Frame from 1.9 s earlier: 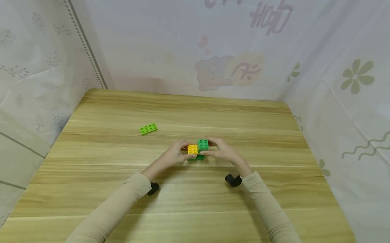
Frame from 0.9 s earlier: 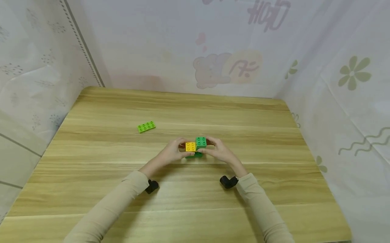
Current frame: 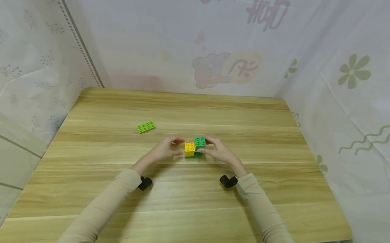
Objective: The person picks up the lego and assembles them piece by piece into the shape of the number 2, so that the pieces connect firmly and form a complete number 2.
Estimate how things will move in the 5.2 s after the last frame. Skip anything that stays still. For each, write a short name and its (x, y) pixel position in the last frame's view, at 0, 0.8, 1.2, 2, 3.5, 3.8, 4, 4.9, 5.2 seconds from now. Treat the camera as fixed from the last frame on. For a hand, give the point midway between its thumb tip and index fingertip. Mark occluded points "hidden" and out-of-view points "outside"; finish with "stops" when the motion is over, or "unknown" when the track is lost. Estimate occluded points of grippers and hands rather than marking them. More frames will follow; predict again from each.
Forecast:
lime green flat lego plate: (146, 127) (146, 127) (146, 127) (146, 127) (152, 125) (156, 126) stops
left hand: (179, 147) (173, 140) (170, 137) (161, 132) (150, 124) (153, 125) (156, 125) (150, 128) (150, 129)

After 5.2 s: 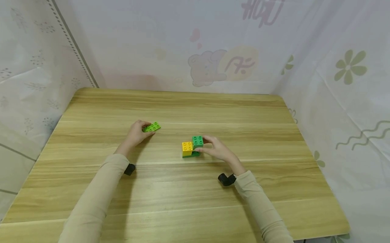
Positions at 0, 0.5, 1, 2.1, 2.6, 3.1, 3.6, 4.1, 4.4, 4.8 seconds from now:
lime green flat lego plate: (152, 127) (152, 127) (159, 128) (179, 127) (182, 128) (189, 131) (192, 134) (193, 136) stops
left hand: (147, 128) (146, 128) (153, 128) (173, 129) (177, 130) (184, 133) (188, 136) (189, 138) stops

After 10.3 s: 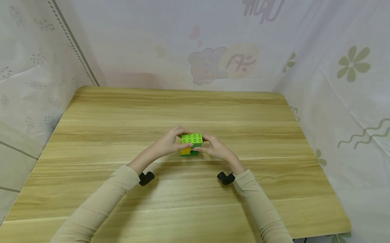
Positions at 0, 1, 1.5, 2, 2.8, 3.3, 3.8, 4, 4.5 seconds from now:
green square lego brick: (197, 145) (197, 145) (197, 145) (197, 145) (197, 145) (196, 143) (197, 135) (197, 134) (197, 131)
lime green flat lego plate: (192, 138) (192, 138) (192, 139) (192, 139) (192, 138) (191, 135) (192, 128) (192, 127) (193, 123)
yellow and green lego assembly: (188, 152) (188, 150) (188, 149) (189, 150) (188, 150) (188, 148) (188, 139) (188, 139) (188, 136)
left hand: (187, 141) (184, 146) (183, 149) (182, 150) (182, 149) (182, 145) (182, 139) (182, 138) (182, 134)
right hand: (189, 145) (188, 146) (189, 146) (189, 146) (189, 146) (188, 143) (189, 135) (189, 134) (189, 131)

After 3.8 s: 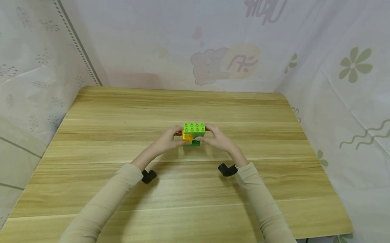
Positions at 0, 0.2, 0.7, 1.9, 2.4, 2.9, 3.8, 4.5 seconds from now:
green square lego brick: (199, 135) (199, 134) (199, 131) (200, 124) (200, 122) (201, 120) stops
lime green flat lego plate: (194, 128) (194, 127) (194, 123) (195, 116) (196, 114) (197, 111) stops
yellow and green lego assembly: (190, 139) (190, 138) (190, 135) (190, 131) (191, 131) (192, 131) stops
left hand: (184, 139) (184, 138) (184, 134) (184, 128) (184, 128) (185, 126) stops
right hand: (191, 135) (191, 134) (191, 130) (192, 124) (192, 123) (194, 121) (197, 112) (195, 113)

